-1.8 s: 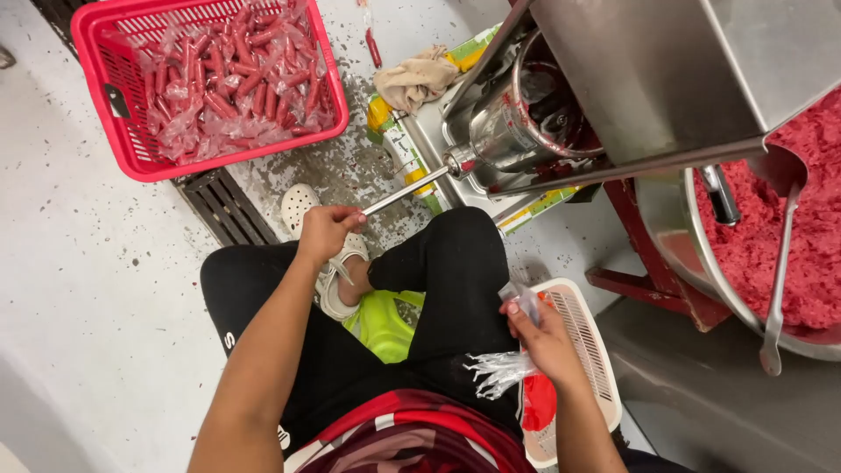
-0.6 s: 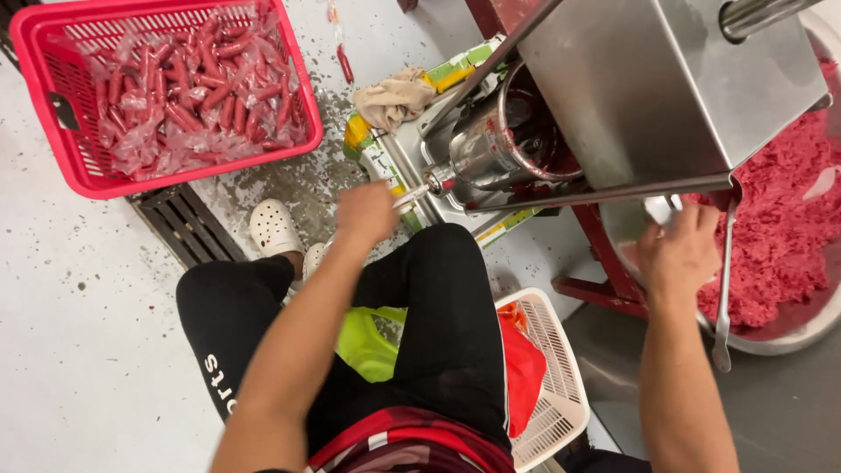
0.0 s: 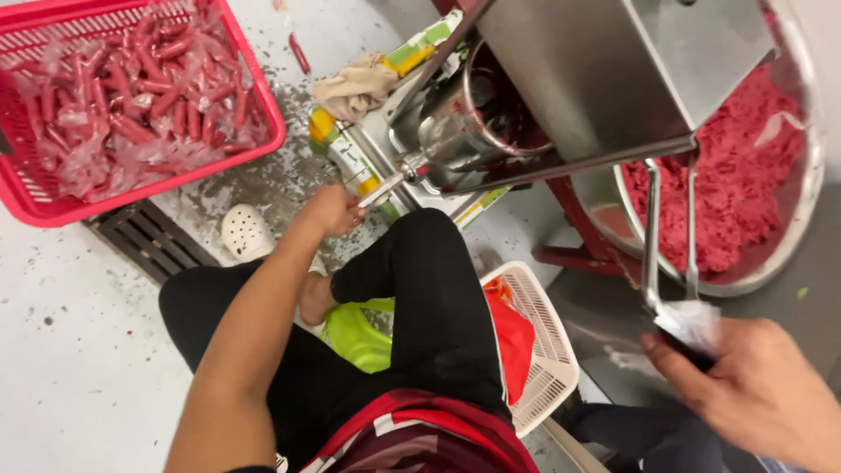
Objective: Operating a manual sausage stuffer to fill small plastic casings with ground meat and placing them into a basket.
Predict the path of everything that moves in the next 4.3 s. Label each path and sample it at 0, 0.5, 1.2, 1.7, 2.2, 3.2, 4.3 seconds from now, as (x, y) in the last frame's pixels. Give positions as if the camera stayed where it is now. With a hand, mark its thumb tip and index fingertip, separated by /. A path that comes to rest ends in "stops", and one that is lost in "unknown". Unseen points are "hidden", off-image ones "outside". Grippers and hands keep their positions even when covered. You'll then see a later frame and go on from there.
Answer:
metal crank handle with black grip: (652, 269) (737, 249) (734, 228) (569, 198) (575, 187) stops
bunch of clear plastic casings: (681, 328) (761, 324) (769, 327) (546, 226) (443, 330) (430, 363) (584, 276)
small plastic sausage casing: (365, 201) (338, 224) (334, 227) (322, 229) hidden hidden hidden
small plastic sausage casing: hidden hidden hidden hidden hidden (363, 302) (335, 220)
left hand: (363, 210)/(359, 221) (350, 225)/(349, 229) (337, 233)/(333, 245) (319, 216)/(307, 230) (423, 279)/(428, 249) (342, 273)/(358, 263) (347, 219)/(341, 221)
right hand: (654, 350)/(685, 375) (744, 323)/(761, 341) (748, 316)/(758, 326) (538, 241)/(558, 241) (445, 303)/(426, 295) (403, 346)/(397, 366) (567, 255)/(569, 253)

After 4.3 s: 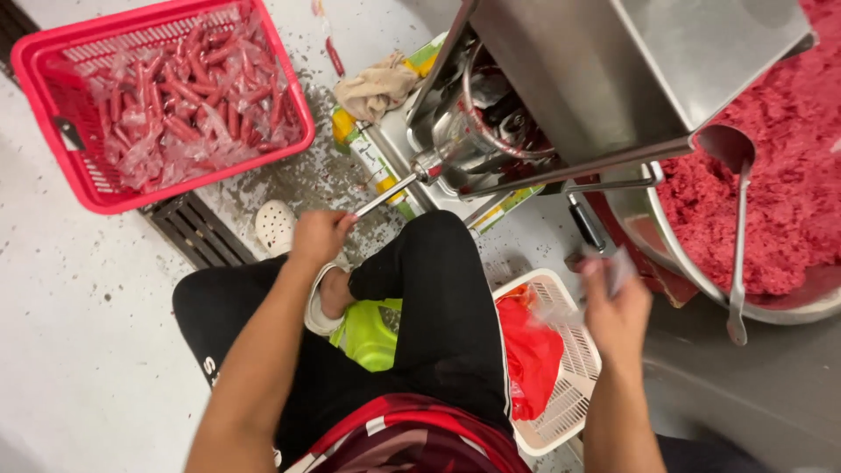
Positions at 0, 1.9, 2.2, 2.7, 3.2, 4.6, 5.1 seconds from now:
metal crank handle with black grip: (585, 189) hidden (574, 255) (590, 195) (585, 195) (585, 195) (579, 205)
bunch of clear plastic casings: (598, 286) hidden hidden (565, 255) (449, 348) (488, 363) (583, 258)
small plastic sausage casing: (350, 217) (357, 218) (347, 221) (298, 196) hidden hidden hidden
small plastic sausage casing: hidden hidden hidden hidden hidden (327, 231) (377, 208)
left hand: (361, 216)/(356, 217) (355, 231)/(348, 239) (344, 238)/(335, 236) (322, 205)/(300, 171) (433, 310)/(446, 288) (322, 237)/(319, 226) (426, 195)/(422, 195)

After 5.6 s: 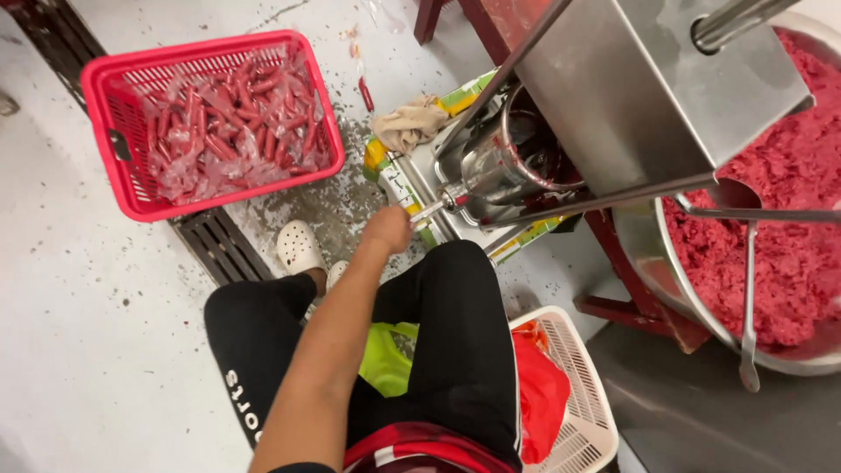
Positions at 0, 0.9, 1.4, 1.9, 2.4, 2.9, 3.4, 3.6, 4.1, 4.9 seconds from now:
metal crank handle with black grip: (639, 222) (706, 197) (701, 193) (656, 219) (597, 252) (585, 269) (585, 269) (585, 269) (585, 269) (576, 266)
bunch of clear plastic casings: (644, 273) (724, 244) (715, 244) (644, 260) (561, 279) (499, 391) (470, 372) (473, 369) (544, 373) (551, 316)
small plastic sausage casing: (414, 218) (379, 245) (374, 247) (371, 240) (289, 163) hidden hidden hidden hidden hidden
small plastic sausage casing: hidden hidden hidden hidden hidden hidden hidden (458, 315) (342, 261) (365, 249)
left hand: (411, 227)/(407, 233) (391, 240)/(391, 247) (383, 245)/(383, 253) (370, 256)/(363, 261) (328, 177)/(288, 150) (507, 350)/(512, 308) (447, 316)/(456, 299) (452, 327)/(472, 337) (349, 253)/(344, 249) (373, 254)/(365, 249)

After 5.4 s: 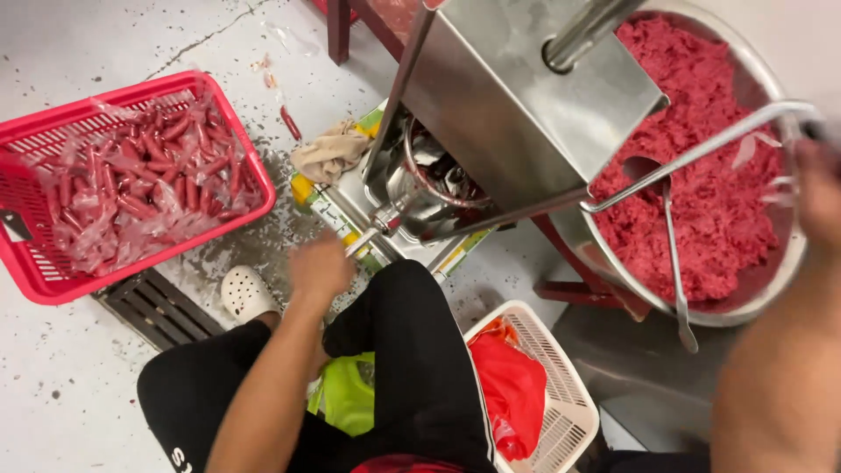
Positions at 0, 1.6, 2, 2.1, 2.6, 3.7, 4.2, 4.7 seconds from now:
metal crank handle with black grip: (723, 138) (584, 206) (688, 236) (579, 279) (505, 281) stops
bunch of clear plastic casings: (786, 177) (589, 247) (763, 272) (597, 371) (455, 375) (386, 377) (392, 386) (426, 371)
small plastic sausage casing: (352, 247) (322, 275) (290, 290) (202, 244) hidden hidden hidden hidden
small plastic sausage casing: hidden hidden hidden hidden hidden (355, 346) (368, 347) (300, 340)
left hand: (352, 257)/(339, 253) (319, 287)/(319, 289) (281, 281)/(275, 297) (215, 254)/(215, 267) (384, 330)/(383, 311) (358, 356)/(384, 376) (372, 366)/(391, 378) (318, 328)/(313, 331)
right hand: (754, 141)/(798, 125) (587, 235)/(585, 224) (705, 429)/(692, 374) (599, 394)/(593, 353) (474, 332)/(444, 342) (402, 351)/(387, 354) (382, 363)/(378, 370) (417, 340)/(410, 337)

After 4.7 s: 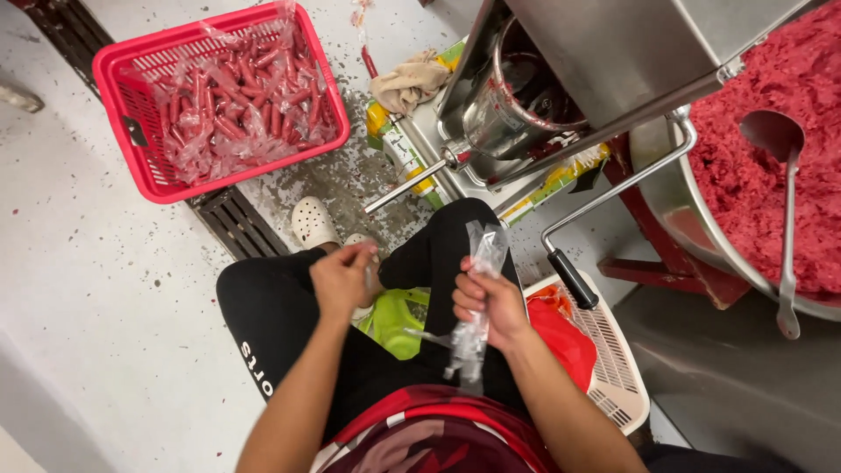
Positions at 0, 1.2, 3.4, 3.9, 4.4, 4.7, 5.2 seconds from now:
metal crank handle with black grip: (578, 213) (578, 213) hidden hidden hidden (611, 234) (556, 231)
bunch of clear plastic casings: (478, 302) (530, 317) hidden hidden hidden (619, 342) (455, 369)
small plastic sausage casing: (361, 256) (349, 225) (366, 213) (369, 211) (362, 226) (347, 238) (346, 307)
left hand: (380, 248)/(374, 250) (354, 227)/(350, 218) (371, 217)/(368, 213) (373, 214)/(372, 212) (375, 223)/(355, 194) (348, 231)/(353, 233) (351, 305)/(355, 292)
right hand: (473, 272)/(466, 268) (570, 255)/(544, 264) unknown

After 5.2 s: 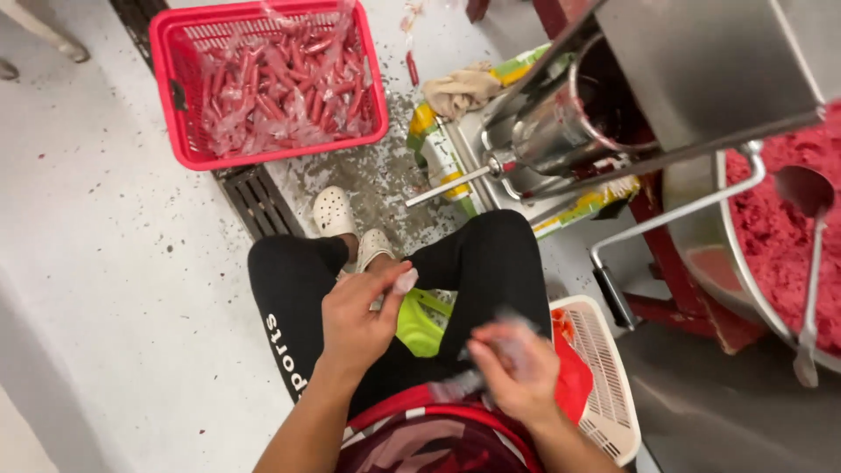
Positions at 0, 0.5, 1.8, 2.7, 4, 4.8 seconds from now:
bunch of clear plastic casings: (493, 361) (461, 323) (450, 368) (442, 379) (511, 358) (632, 295)
small plastic sausage casing: (401, 282) (416, 348) (415, 324) (391, 345) (390, 224) (452, 188)
left hand: (407, 281)/(410, 269) (403, 322)/(411, 315) (385, 335)/(409, 318) (364, 334)/(394, 333) (390, 231)/(389, 221) (462, 191)/(442, 205)
right hand: (474, 345)/(480, 334) (415, 329)/(410, 303) (434, 373)/(431, 339) (437, 380)/(406, 346) (520, 362)/(506, 343) (622, 298)/(633, 284)

